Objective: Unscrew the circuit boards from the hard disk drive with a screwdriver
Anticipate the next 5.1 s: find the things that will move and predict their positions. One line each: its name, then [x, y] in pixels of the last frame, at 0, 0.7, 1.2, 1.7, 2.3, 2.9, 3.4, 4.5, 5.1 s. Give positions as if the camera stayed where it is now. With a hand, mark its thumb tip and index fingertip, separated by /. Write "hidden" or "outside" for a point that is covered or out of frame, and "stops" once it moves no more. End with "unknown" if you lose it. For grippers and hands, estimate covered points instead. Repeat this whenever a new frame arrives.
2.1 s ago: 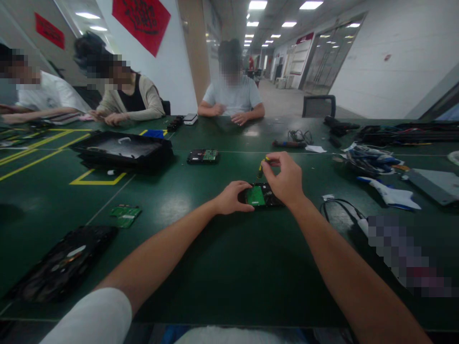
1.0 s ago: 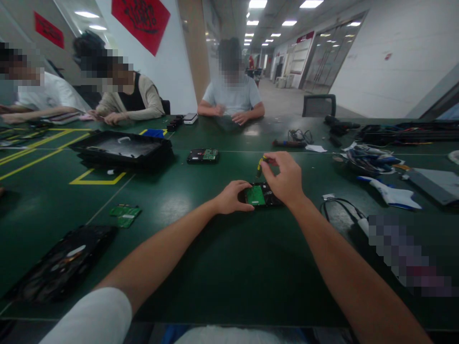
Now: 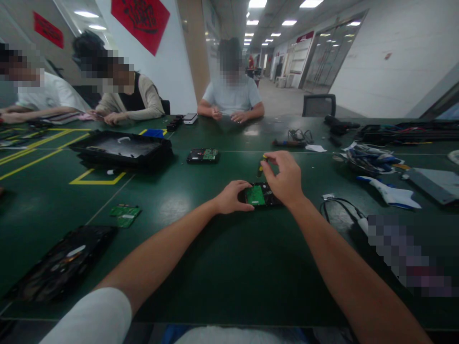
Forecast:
yellow and black screwdriver: [261, 167] [262, 167] [261, 167] [261, 166] [263, 168] [263, 168] [262, 168] [266, 168] [271, 171]
right hand: [264, 162]/[265, 157] [266, 161]/[265, 158] [266, 162]/[264, 157] [266, 163]/[264, 157] [264, 163]/[267, 156] [266, 162]/[267, 156] [263, 164]/[264, 156] [268, 173]/[272, 158] [268, 177]/[278, 160]

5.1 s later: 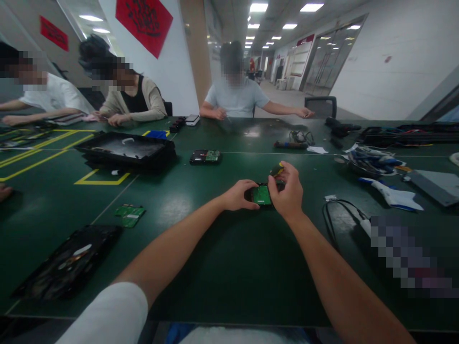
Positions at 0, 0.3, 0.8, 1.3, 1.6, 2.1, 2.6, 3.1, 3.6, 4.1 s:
right hand: [271, 178]/[282, 161] [271, 179]/[282, 161] [271, 177]/[283, 158] [270, 178]/[283, 158] [270, 178]/[283, 158] [271, 177]/[284, 158] [270, 178]/[283, 158] [271, 178]/[282, 159] [273, 176]/[278, 157] [274, 166]/[273, 155]

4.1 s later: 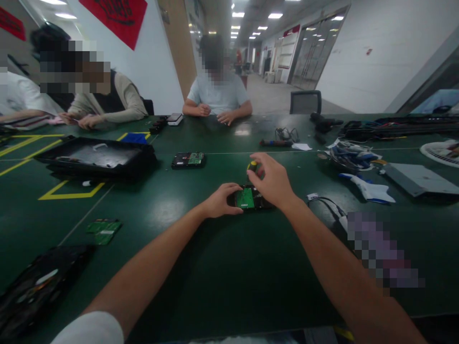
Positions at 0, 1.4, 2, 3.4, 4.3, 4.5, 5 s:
right hand: [252, 171]/[250, 160] [252, 166]/[254, 164] [254, 168]/[255, 167] [250, 163]/[248, 163] stops

